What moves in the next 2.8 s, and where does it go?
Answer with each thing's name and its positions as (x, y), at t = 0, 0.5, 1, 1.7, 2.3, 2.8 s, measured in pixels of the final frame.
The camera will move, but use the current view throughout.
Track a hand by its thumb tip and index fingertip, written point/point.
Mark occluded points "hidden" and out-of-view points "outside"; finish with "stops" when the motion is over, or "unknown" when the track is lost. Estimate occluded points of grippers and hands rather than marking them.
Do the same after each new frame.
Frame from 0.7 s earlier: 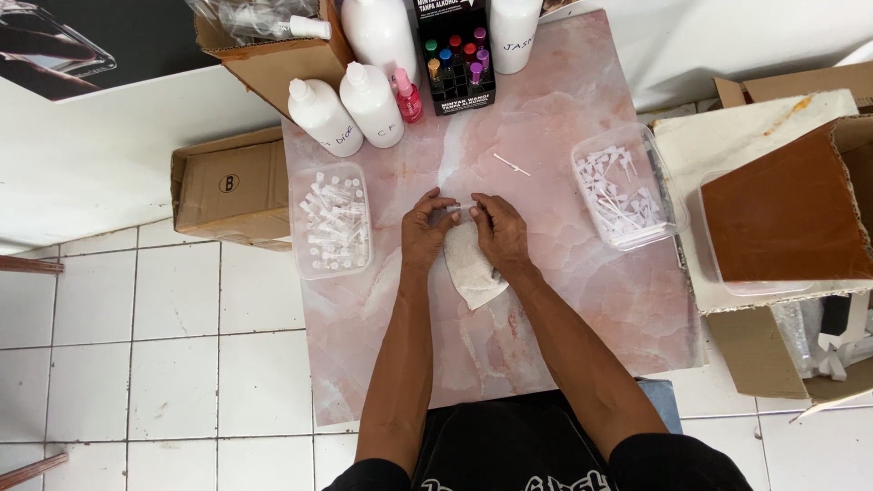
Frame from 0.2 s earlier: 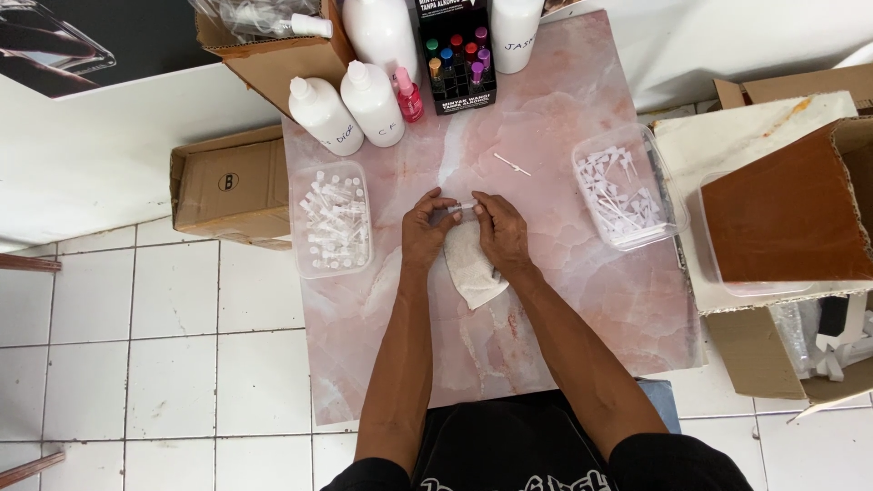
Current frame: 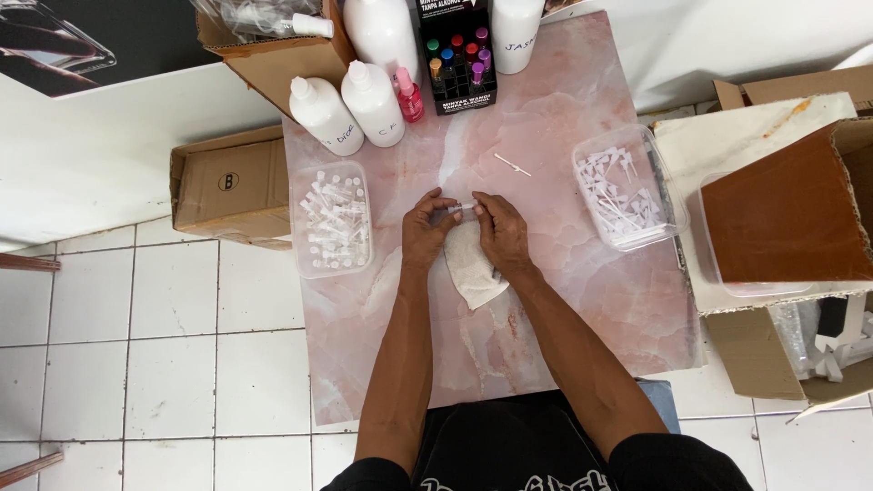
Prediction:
small clear vial with white cap: (461, 207) (461, 206) (454, 205) (380, 215) hidden hidden
left hand: (464, 216)/(457, 203) (463, 215)/(456, 203) (458, 207)/(447, 190) (387, 216)/(370, 200) (330, 248)/(319, 240) (327, 252)/(322, 239)
right hand: (479, 203)/(471, 191) (476, 206)/(471, 194) (461, 219)/(462, 207) (386, 223)/(386, 210) (346, 255)/(339, 243) (349, 255)/(343, 241)

